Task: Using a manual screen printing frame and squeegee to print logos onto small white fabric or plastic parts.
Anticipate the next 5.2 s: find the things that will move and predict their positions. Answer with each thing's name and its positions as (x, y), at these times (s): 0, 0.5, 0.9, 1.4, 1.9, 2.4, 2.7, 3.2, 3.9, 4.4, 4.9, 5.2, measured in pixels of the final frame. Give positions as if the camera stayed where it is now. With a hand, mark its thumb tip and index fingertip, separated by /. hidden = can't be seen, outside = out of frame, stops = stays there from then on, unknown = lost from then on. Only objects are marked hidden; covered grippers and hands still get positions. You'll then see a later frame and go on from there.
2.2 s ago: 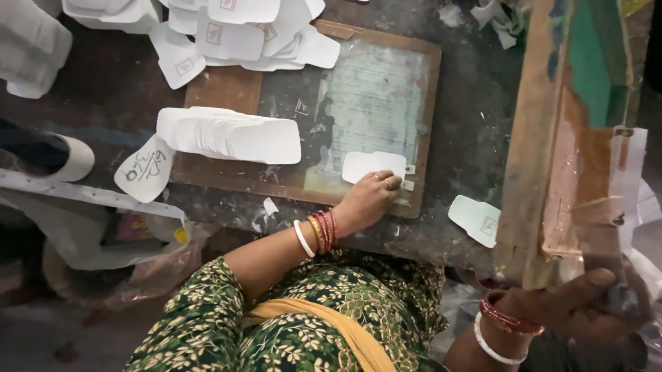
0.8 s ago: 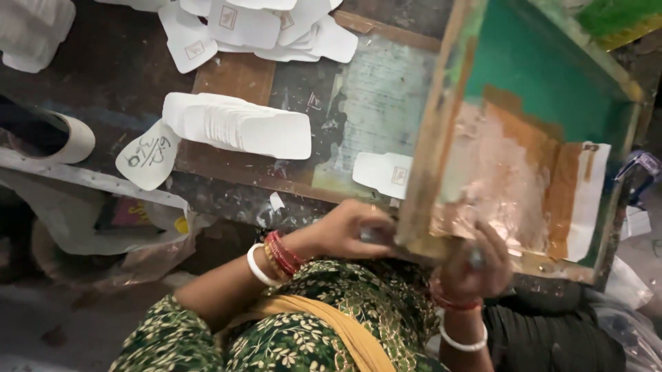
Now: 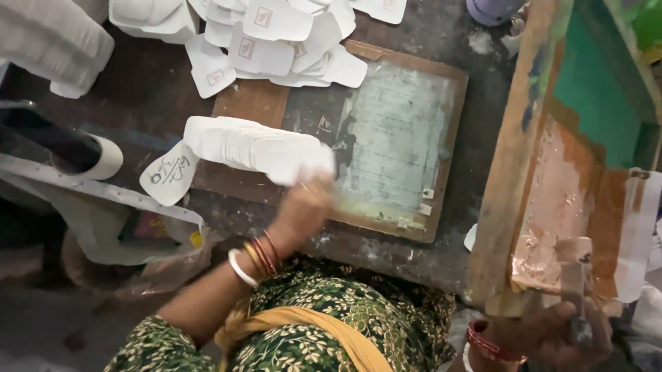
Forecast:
wooden screen printing frame with green mesh: (574, 160) (592, 164) (582, 161) (500, 168) (501, 164) (497, 168) (495, 167) (501, 166) (552, 150) (572, 152) (590, 171) (593, 170)
small metal squeegee: (574, 274) (603, 279) (585, 262) (419, 159) (399, 210) (451, 228) (462, 209) (401, 212) (526, 263) (579, 272) (608, 293) (609, 282)
small white tab-shaped piece: (302, 162) (387, 174) (387, 180) (365, 180) (365, 180) (365, 180) (365, 180) (365, 180) (398, 192) (345, 64) (277, 27) (277, 27)
small white tab-shaped piece: hidden (290, 152) (290, 152) (290, 152) (290, 152) (290, 152) (290, 152) (290, 152) (290, 152) (290, 152) (374, 180) (387, 181)
left hand: (330, 198)/(331, 181) (398, 213)/(412, 201) (399, 220)/(409, 214) (375, 248)/(351, 232) (377, 250)/(351, 232) (374, 245)/(348, 229) (374, 246)/(344, 231) (374, 246)/(348, 233) (374, 175)/(372, 164) (317, 113)/(311, 105) (386, 211)/(398, 199) (400, 215)/(411, 205)
right hand: (575, 307)/(586, 307) (607, 317)/(625, 319) (584, 297)/(600, 293) (426, 181)/(420, 170) (413, 224)/(401, 218) (473, 238)/(456, 241) (455, 215)/(450, 204) (402, 228)/(395, 213) (535, 276)/(544, 271) (576, 303)/(587, 302) (608, 318)/(631, 321) (612, 314)/(629, 316)

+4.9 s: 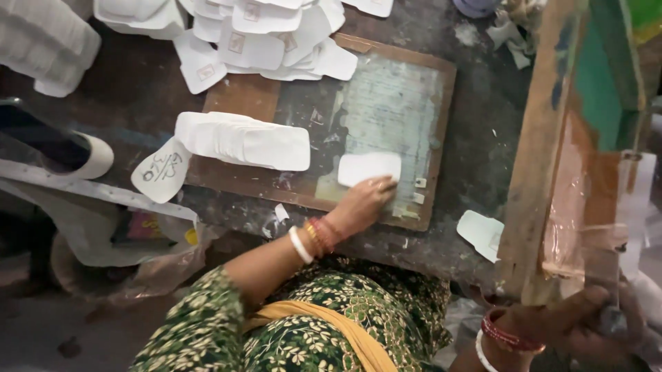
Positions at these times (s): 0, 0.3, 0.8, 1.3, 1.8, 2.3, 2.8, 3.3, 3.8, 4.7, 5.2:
wooden screen printing frame with green mesh: (584, 150) (587, 149) (578, 142) (576, 142) (577, 141) (581, 144) (512, 143) (495, 157) (536, 132) (609, 157) (600, 156)
small metal squeegee: (604, 269) (605, 258) (591, 240) (588, 239) (590, 238) (595, 244) (451, 217) (398, 175) (505, 235) (631, 266) (631, 275)
small white tab-shaped piece: (370, 169) (383, 171) (386, 175) (389, 162) (383, 166) (386, 174) (365, 175) (365, 175) (389, 181) (264, 20) (264, 20)
small white tab-shaped piece: (276, 147) (276, 147) (276, 147) (276, 147) (276, 147) (276, 147) (276, 147) (276, 147) (276, 147) (356, 178) (383, 177)
left hand: (383, 200)/(395, 188) (397, 204)/(408, 194) (399, 207)/(408, 202) (402, 194)/(411, 188) (405, 193)/(412, 186) (400, 205)/(411, 196) (387, 226)/(382, 233) (364, 239)/(345, 227) (385, 199)/(379, 188) (370, 209)/(380, 195) (398, 211)/(406, 203)
right hand: (605, 293)/(627, 295) (609, 289)/(624, 290) (594, 271)/(607, 266) (589, 267)/(602, 265) (595, 272)/(605, 268) (601, 276)/(611, 274) (450, 228)/(456, 216) (399, 198)/(390, 183) (496, 251)/(509, 248) (617, 302)/(647, 310) (640, 313)/outside

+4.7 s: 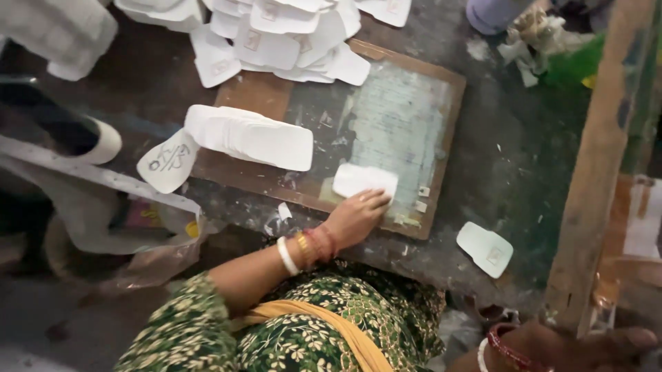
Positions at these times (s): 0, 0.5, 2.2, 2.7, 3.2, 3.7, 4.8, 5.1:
wooden screen printing frame with green mesh: (621, 181) (616, 180) (580, 147) (600, 160) (626, 176) (621, 176) (498, 171) (498, 173)
small metal squeegee: (636, 289) (640, 298) (563, 260) (594, 277) (636, 299) (632, 299) (411, 167) (401, 220)
small white tab-shaped piece: (365, 183) (392, 184) (393, 186) (288, 18) stops
small white tab-shaped piece: (280, 146) (280, 146) (280, 146) (280, 146) (384, 172) (389, 183) (367, 182) (367, 182)
left hand: (377, 214)/(387, 201) (404, 219)/(412, 211) (392, 190)/(390, 171) (317, 101)/(306, 87) (393, 204)/(405, 195) (402, 216)/(411, 208) (366, 244)/(347, 233) (365, 244)/(348, 232)
right hand: (621, 323)/(651, 334) (648, 337)/outside (498, 299)/(503, 285) unknown

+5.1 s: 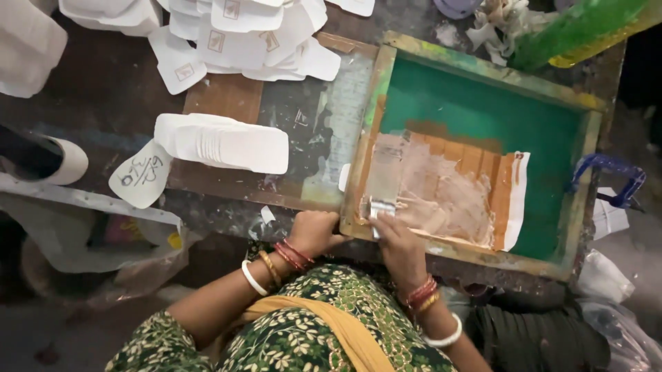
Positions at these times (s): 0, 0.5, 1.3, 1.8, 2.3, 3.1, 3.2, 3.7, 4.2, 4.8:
wooden screen printing frame with green mesh: (474, 155) (540, 125) (562, 141) (573, 148) (573, 142) (484, 145) (479, 139) (474, 145) (479, 142) (529, 134)
small metal squeegee: (382, 211) (535, 253) (577, 257) (583, 259) (585, 252) (466, 202) (481, 203) (396, 166) (388, 204) (500, 239)
small white tab-shaped piece: (344, 178) (377, 180) (241, 4) (241, 4) (241, 4) (241, 4) (241, 4) hidden hidden hidden
small white tab-shaped piece: (254, 149) (254, 149) (319, 180) (309, 141) (366, 168) (348, 165) (348, 165) (348, 165) (348, 165) (361, 131)
left hand: (350, 238)/(332, 227) (365, 182)/(361, 164) (329, 208)/(337, 196) (344, 169)/(342, 158) (380, 199)/(388, 189) (355, 228)/(334, 216) (351, 228)/(330, 216) (351, 231)/(331, 219) (357, 233)/(339, 222) (337, 120)/(333, 118)
right hand: (380, 234)/(373, 214) (521, 267)/(535, 262) (563, 296)/(578, 291) (596, 297)/(612, 290) (599, 288)/(613, 285) (458, 201)/(461, 198) (466, 198)/(472, 203) (393, 168)/(392, 161) (393, 228)/(393, 213) (507, 251)/(512, 248)

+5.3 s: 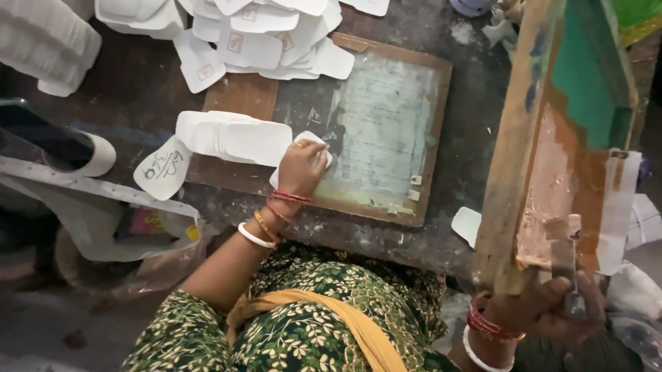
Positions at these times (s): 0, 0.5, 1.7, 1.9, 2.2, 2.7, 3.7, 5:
wooden screen printing frame with green mesh: (561, 139) (578, 143) (487, 159) (487, 155) (514, 145) (574, 149) (586, 154) (498, 141)
small metal squeegee: (564, 253) (580, 255) (398, 159) (388, 209) (463, 249) (594, 271) (592, 269) (428, 225)
small white tab-shaped piece: (305, 157) (390, 155) (337, 173) (337, 173) (337, 173) (342, 104) (262, 42) (262, 42)
small white tab-shaped piece: hidden (300, 167) (300, 167) (300, 167) (300, 167) (300, 167) (375, 176) (369, 178)
left hand: (331, 162)/(329, 153) (398, 187)/(408, 175) (360, 239)/(340, 225) (358, 239)/(341, 225) (380, 256)/(382, 241) (324, 122)/(318, 117) (391, 208)/(396, 204) (374, 253)/(356, 238)
right hand: (567, 283)/(578, 281) (587, 287)/(599, 286) (399, 184)/(392, 170) (390, 233)/(382, 215) (459, 244)/(461, 244) (594, 306)/(620, 299) (604, 308)/(618, 300) (424, 233)/(432, 224)

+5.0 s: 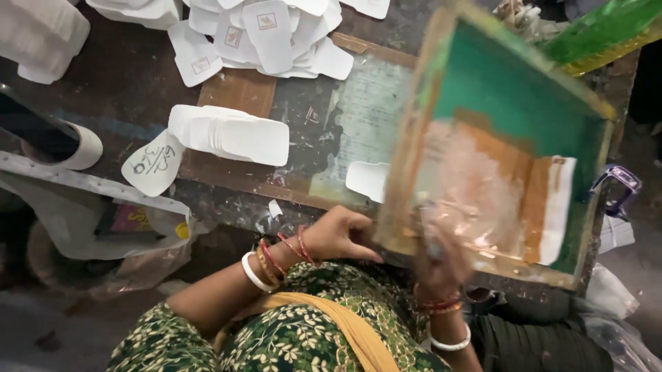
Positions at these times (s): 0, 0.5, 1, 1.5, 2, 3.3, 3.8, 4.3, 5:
wooden screen printing frame with green mesh: (499, 147) (541, 137) (558, 142) (567, 149) (522, 145) hidden hidden hidden (584, 158)
small metal squeegee: (428, 227) (537, 258) (565, 259) (565, 254) (476, 234) hidden hidden hidden (589, 267)
small white tab-shaped piece: (369, 180) (370, 134) (280, 2) (280, 2) (280, 2) hidden hidden hidden hidden
small white tab-shaped piece: (255, 141) (255, 141) (322, 171) (377, 175) (379, 176) (393, 187) outside hidden hidden
small white tab-shaped piece: hidden hidden (256, 140) (256, 140) (256, 140) (256, 140) (256, 140) (305, 160) (373, 176)
left hand: (373, 254)/(354, 239) (344, 127)/(340, 120) (335, 206)/(344, 195) (389, 207)/(395, 203) (384, 240)/(385, 241) (373, 163)/(375, 157) (251, 107)/(240, 98) (321, 188)/(327, 169) (387, 206)/(397, 198)
right hand: (424, 235)/(432, 227) (533, 275)/(541, 269) (563, 290)/(576, 285) (570, 285)/(580, 282) (472, 239)/(479, 234) (431, 278)/(434, 266) unknown

